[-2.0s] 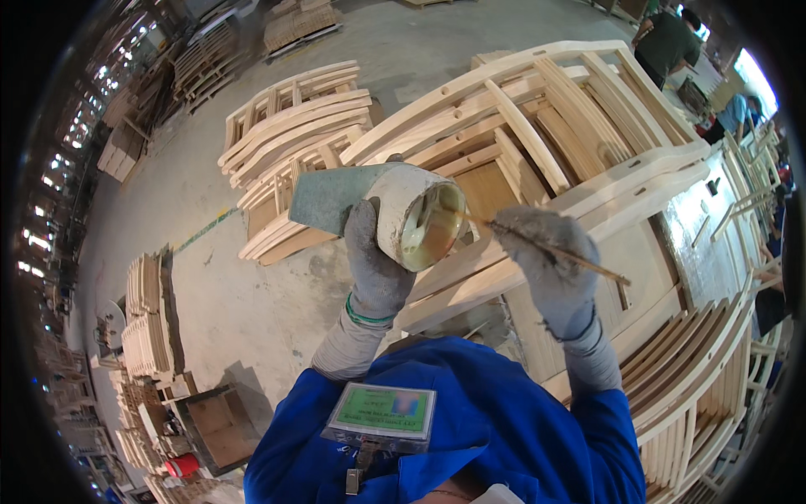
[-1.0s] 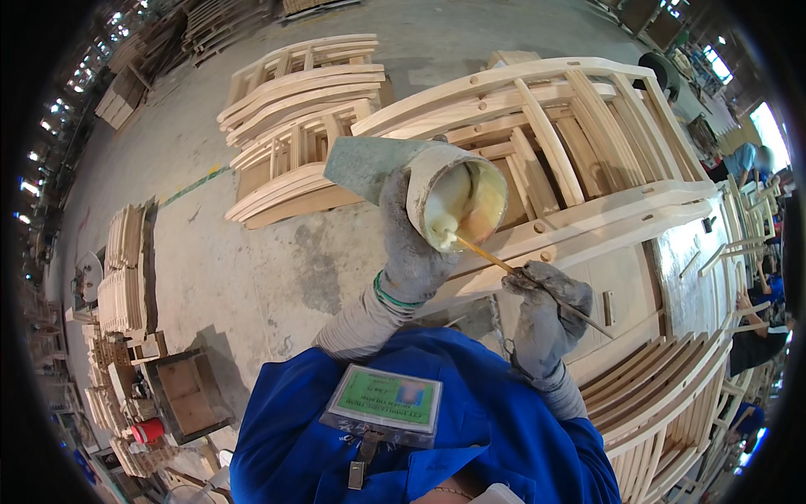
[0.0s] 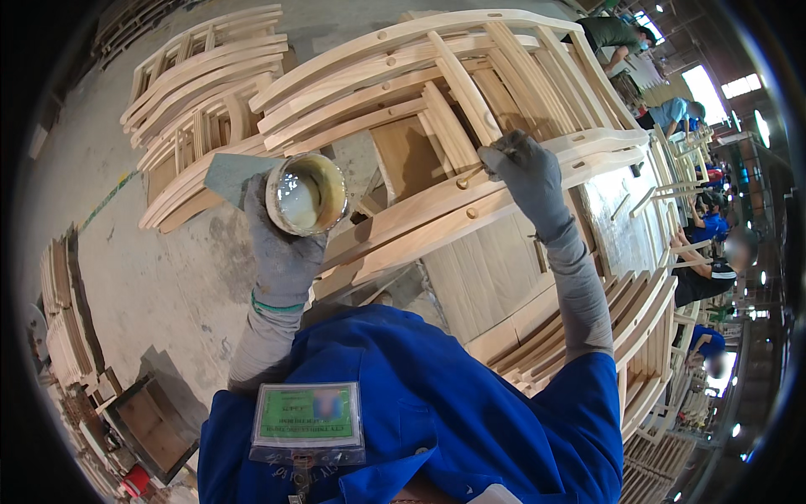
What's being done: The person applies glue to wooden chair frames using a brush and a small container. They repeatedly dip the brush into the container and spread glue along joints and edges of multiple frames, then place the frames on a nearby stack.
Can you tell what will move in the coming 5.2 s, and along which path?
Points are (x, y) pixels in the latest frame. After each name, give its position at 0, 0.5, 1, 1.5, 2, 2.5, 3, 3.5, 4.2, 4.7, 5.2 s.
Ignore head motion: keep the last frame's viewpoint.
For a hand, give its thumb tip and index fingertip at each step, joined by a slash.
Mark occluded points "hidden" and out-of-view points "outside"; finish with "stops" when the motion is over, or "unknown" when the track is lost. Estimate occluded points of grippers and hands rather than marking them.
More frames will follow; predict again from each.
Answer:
white glue cup with flat grey-green blade: (305, 195) (274, 190) (237, 197) (204, 240) (211, 243) (194, 105) (274, 38) (303, 10) (291, 31) (276, 27) (272, 24)
thin wooden glue brush: (504, 161) (502, 189) (506, 182) (496, 170) (496, 171) (474, 170) (309, 61) (326, 50) (405, 5) (402, 6) (398, 7)
left hand: (252, 189)/(285, 165) (235, 188)/(251, 164) (258, 222)/(207, 175) (175, 248)/(187, 213) (224, 278)/(176, 226) (198, 137)/(184, 82) (247, 27)/(281, 20) (278, 10)/outside (282, 27)/(292, 20) (274, 40)/(272, 15) (270, 37)/(266, 13)
right hand: (486, 152)/(494, 153) (478, 178)/(490, 187) (486, 170)/(498, 185) (477, 163)/(494, 174) (481, 159)/(493, 168) (458, 171)/(462, 161) (292, 63)/(308, 49) (317, 62)/(334, 50) (402, 0)/(412, 7) (392, 8)/(399, 10) (388, 12)/(397, 13)

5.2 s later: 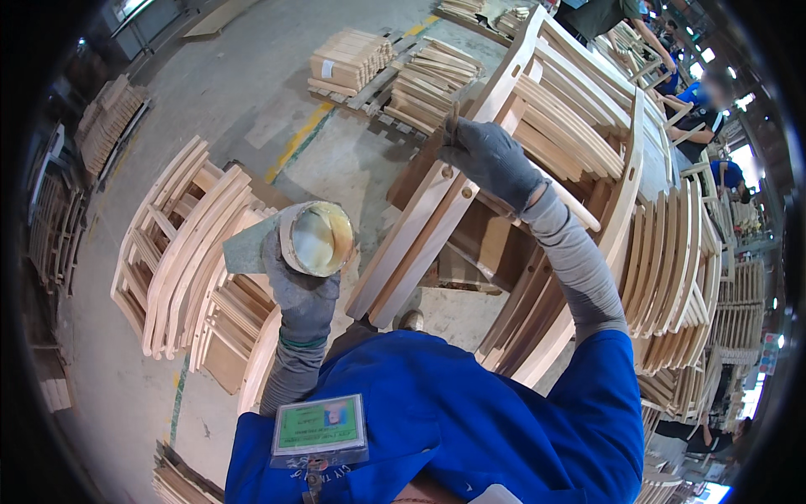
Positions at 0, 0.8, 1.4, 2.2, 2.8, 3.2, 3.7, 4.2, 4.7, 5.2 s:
white glue cup with flat grey-green blade: (315, 238) (342, 214) (382, 175) (404, 161) (350, 212) (350, 212) (344, 219) (338, 221) (403, 161) (402, 157)
thin wooden glue brush: (452, 134) (529, 159) (494, 303) (534, 197) (568, 47) (561, 51) (545, 63) (547, 53) (598, 131) (501, 257)
left hand: (337, 260)/(285, 223) (354, 244)/(309, 192) (402, 214)/(337, 156) (431, 201)/(359, 157) (319, 210)/(334, 191) (370, 221)/(321, 195) (370, 231)/(329, 196) (370, 237)/(313, 203) (417, 195)/(368, 137) (425, 191)/(360, 134)
right hand: (448, 148)/(454, 142) (513, 171)/(510, 165) (520, 329)/(519, 296) (566, 205)/(564, 195) (561, 43)/(554, 45) (547, 47)/(548, 51) (539, 62)/(541, 64) (541, 53)/(541, 57) (591, 115)/(586, 113) (504, 283)/(518, 266)

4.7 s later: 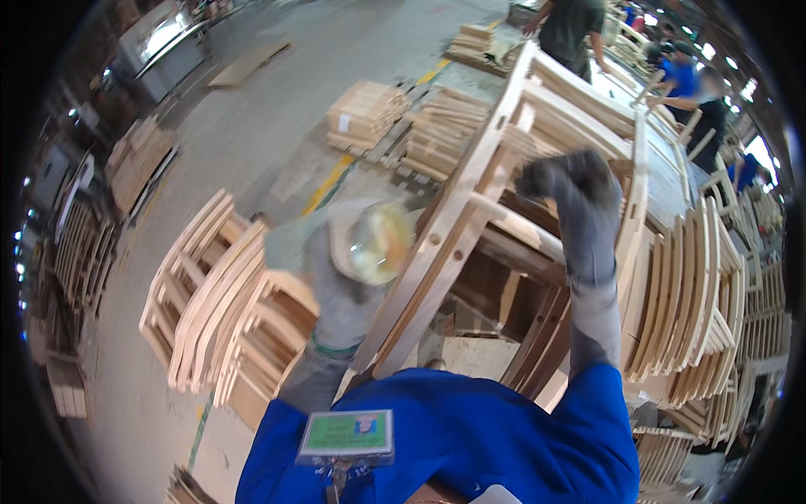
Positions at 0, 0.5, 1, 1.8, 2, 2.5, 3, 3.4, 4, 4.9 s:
white glue cup with flat grey-green blade: (370, 241) (362, 241) (384, 251) (359, 246) (340, 247) (335, 248) (335, 250) (335, 253) (329, 251) (337, 248)
thin wooden glue brush: (554, 184) (445, 331) (474, 337) (669, 191) (657, 183) (648, 184) (652, 183) (655, 193) (637, 250) (567, 379)
left hand: (387, 269)/(336, 223) (381, 272)/(329, 220) (401, 294)/(339, 233) (354, 258)/(333, 226) (358, 263)/(319, 228) (355, 263)/(315, 228) (355, 270)/(309, 236) (347, 268)/(303, 237) (323, 258)/(306, 230) (317, 247)/(318, 225)
right hand: (543, 169)/(542, 166) (451, 354)/(459, 340) (479, 354)/(498, 341) (661, 183)/(665, 191) (646, 177)/(653, 184) (639, 183)/(646, 181) (643, 176)/(652, 178) (644, 186)/(652, 192) (627, 267)/(625, 257) (541, 375)/(576, 365)

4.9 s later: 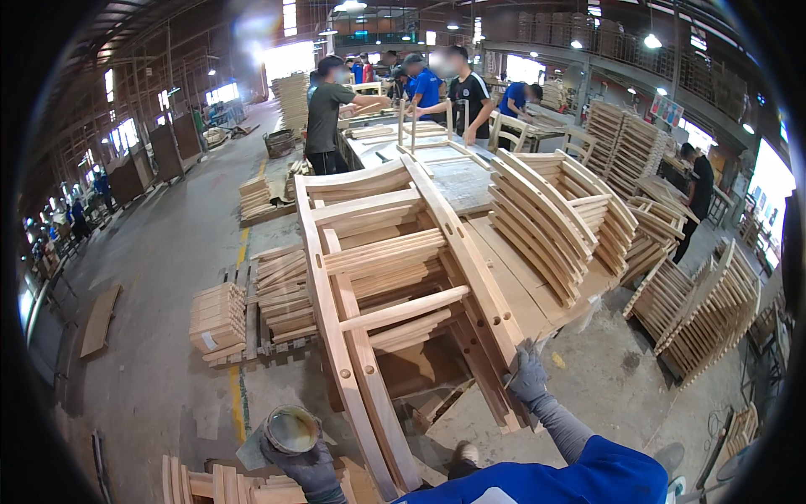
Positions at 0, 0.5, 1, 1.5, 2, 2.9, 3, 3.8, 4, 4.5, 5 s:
white glue cup with flat grey-green blade: (291, 431) (316, 458) (500, 460) (635, 370) (630, 284) (576, 238) (573, 236) (581, 202) (577, 204) (579, 194) (571, 195)
thin wooden glue brush: (524, 358) (517, 352) (610, 437) (670, 457) (687, 368) (646, 242) (638, 230) (611, 181) (609, 183) (600, 185) (604, 202)
left hand: (278, 441)/(264, 426) (290, 474)/(288, 450) (477, 475)/(483, 449) (625, 363)/(631, 353) (621, 274)/(626, 271) (572, 234)/(568, 230) (571, 232)/(565, 228) (586, 211)/(577, 197) (574, 201)/(563, 199) (579, 195)/(568, 192) (574, 197)/(558, 192)
right hand: (506, 376)/(518, 346) (495, 373)/(509, 345) (601, 437)/(607, 426) (668, 451)/(673, 444) (685, 360)/(688, 355) (640, 235)/(634, 233) (633, 226)/(627, 221) (611, 184)/(611, 179) (603, 188)/(603, 181) (594, 192)/(594, 187) (599, 205)/(599, 198)

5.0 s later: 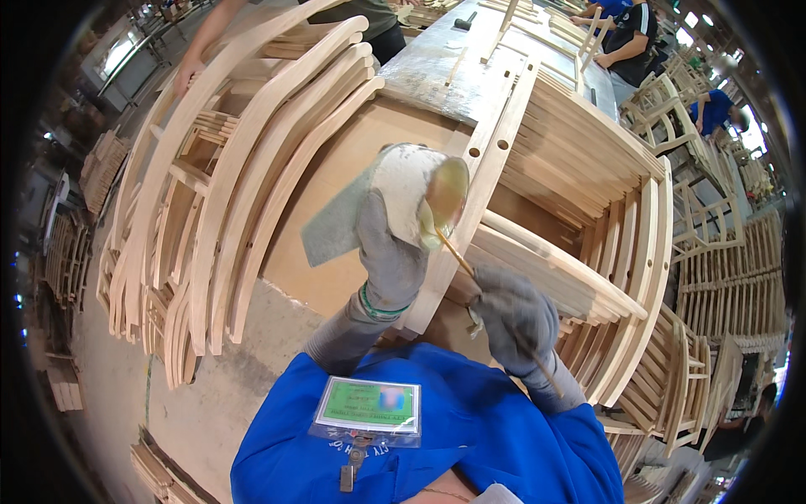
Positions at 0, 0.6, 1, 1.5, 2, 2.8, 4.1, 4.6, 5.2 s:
white glue cup with flat grey-green blade: (421, 197) (447, 206) (407, 200) (372, 205) (375, 205) (418, 212) (423, 228) (418, 224) (406, 224)
thin wooden glue brush: (501, 315) (523, 282) (565, 146) (532, 99) (539, 106) (546, 242) (702, 266) (692, 254) (696, 266)
left hand: (379, 206)/(393, 163) (387, 209)/(411, 159) (374, 204)/(381, 177) (324, 200)/(353, 180) (327, 199)/(357, 178) (425, 241)/(359, 187) (441, 248)/(399, 199) (433, 240)/(395, 192) (405, 227)/(396, 191)
right hand: (485, 301)/(496, 291) (524, 288)/(535, 274) (570, 151)/(568, 139) (511, 108)/(512, 112) (516, 115)/(517, 115) (500, 243)/(511, 226) (704, 256)/(698, 262) (685, 251)/(685, 256) (690, 262)/(689, 262)

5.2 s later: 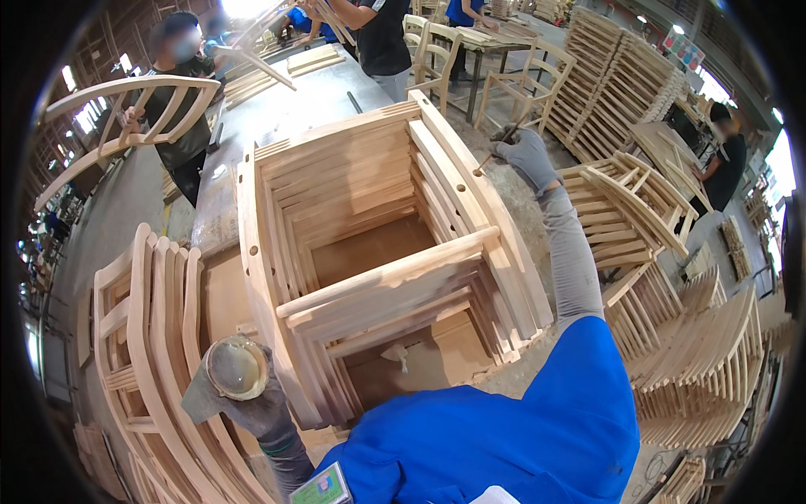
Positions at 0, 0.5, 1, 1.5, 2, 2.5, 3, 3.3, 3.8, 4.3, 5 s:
white glue cup with flat grey-green blade: (236, 368) (264, 373) (405, 382) (399, 376) (329, 357) (236, 354) (199, 349) (190, 332) (204, 295) (238, 291) (241, 294)
thin wooden glue brush: (504, 140) (514, 223) (465, 340) (457, 360) (454, 279) (343, 345) (287, 336) (284, 344) (275, 267) (265, 100) (259, 108)
left hand: (232, 373)/(215, 353) (229, 385)/(246, 348) (414, 392)/(399, 373) (382, 375)/(382, 364) (256, 365)/(319, 305) (187, 386)/(196, 318) (160, 383)/(167, 316) (158, 369)/(162, 306) (179, 323)/(183, 277) (210, 307)/(222, 278) (213, 310)/(225, 282)
right hand: (493, 143)/(494, 144) (501, 220)/(504, 218) (463, 339)/(456, 335) (457, 355)/(450, 356) (483, 277)/(474, 261) (307, 364)/(296, 352) (279, 346)/(270, 329) (308, 359)/(300, 347) (294, 252)/(293, 246) (250, 98)/(260, 103) (248, 108)/(257, 111)

